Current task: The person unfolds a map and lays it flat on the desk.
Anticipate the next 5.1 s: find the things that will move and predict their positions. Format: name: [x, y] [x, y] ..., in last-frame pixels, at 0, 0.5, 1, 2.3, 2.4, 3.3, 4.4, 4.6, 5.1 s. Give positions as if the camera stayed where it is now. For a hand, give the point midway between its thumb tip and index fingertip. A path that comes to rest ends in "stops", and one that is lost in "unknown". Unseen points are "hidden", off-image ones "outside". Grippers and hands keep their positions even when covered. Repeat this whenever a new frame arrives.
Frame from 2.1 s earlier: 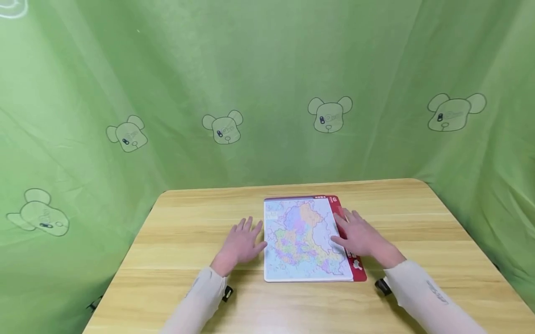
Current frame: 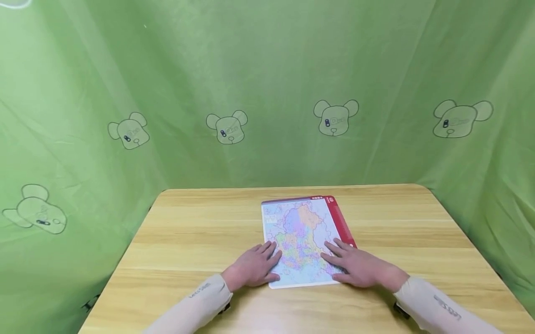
left hand: [294, 262] [297, 267] [306, 274] [288, 240] [288, 240] [286, 246] [293, 262] stops
right hand: [338, 264] [340, 256] [343, 246] [337, 262] [337, 264] [342, 253] [344, 239] stops

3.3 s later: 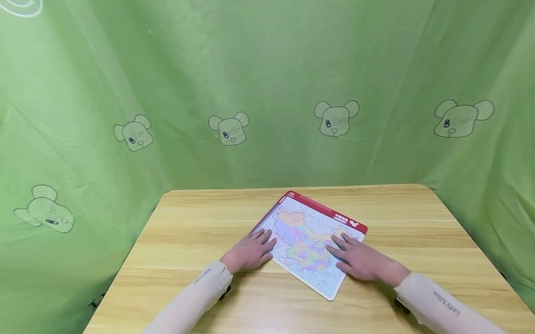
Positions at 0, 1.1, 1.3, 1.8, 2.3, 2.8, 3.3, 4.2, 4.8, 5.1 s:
left hand: [288, 245] [295, 261] [298, 265] [298, 261] [291, 249] unknown
right hand: [343, 253] [346, 239] [346, 238] [345, 238] [346, 258] [348, 253] [347, 248] [345, 237] [339, 252] [340, 261]

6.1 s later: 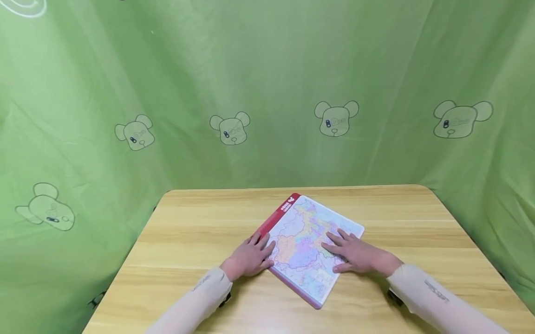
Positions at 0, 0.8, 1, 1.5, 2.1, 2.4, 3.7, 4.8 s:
fold-out colorful map with red border: [307, 246] [306, 245] [306, 245] [305, 245] [304, 245] [305, 246] [303, 242] [279, 235]
left hand: [288, 251] [290, 255] [290, 255] [291, 247] [291, 255] [292, 257] [291, 259] [270, 253]

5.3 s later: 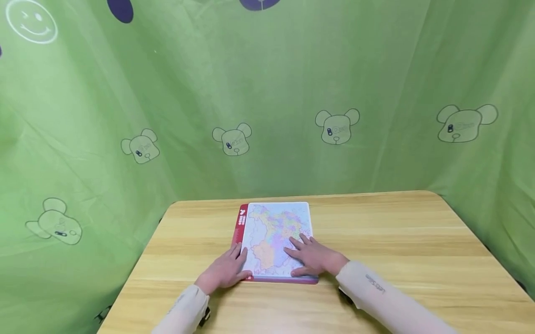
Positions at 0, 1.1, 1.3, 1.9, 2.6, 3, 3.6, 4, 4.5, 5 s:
fold-out colorful map with red border: [274, 241] [271, 239] [271, 238] [270, 238] [270, 236] [272, 235] [285, 231] [297, 229] [305, 227] [317, 230]
left hand: [263, 259] [256, 262] [255, 263] [253, 264] [252, 263] [253, 264] [261, 264] [255, 264] [244, 266] [244, 265]
right hand: [300, 260] [285, 266] [285, 266] [283, 266] [278, 265] [281, 258] [309, 239] [340, 238] [373, 239] [404, 257]

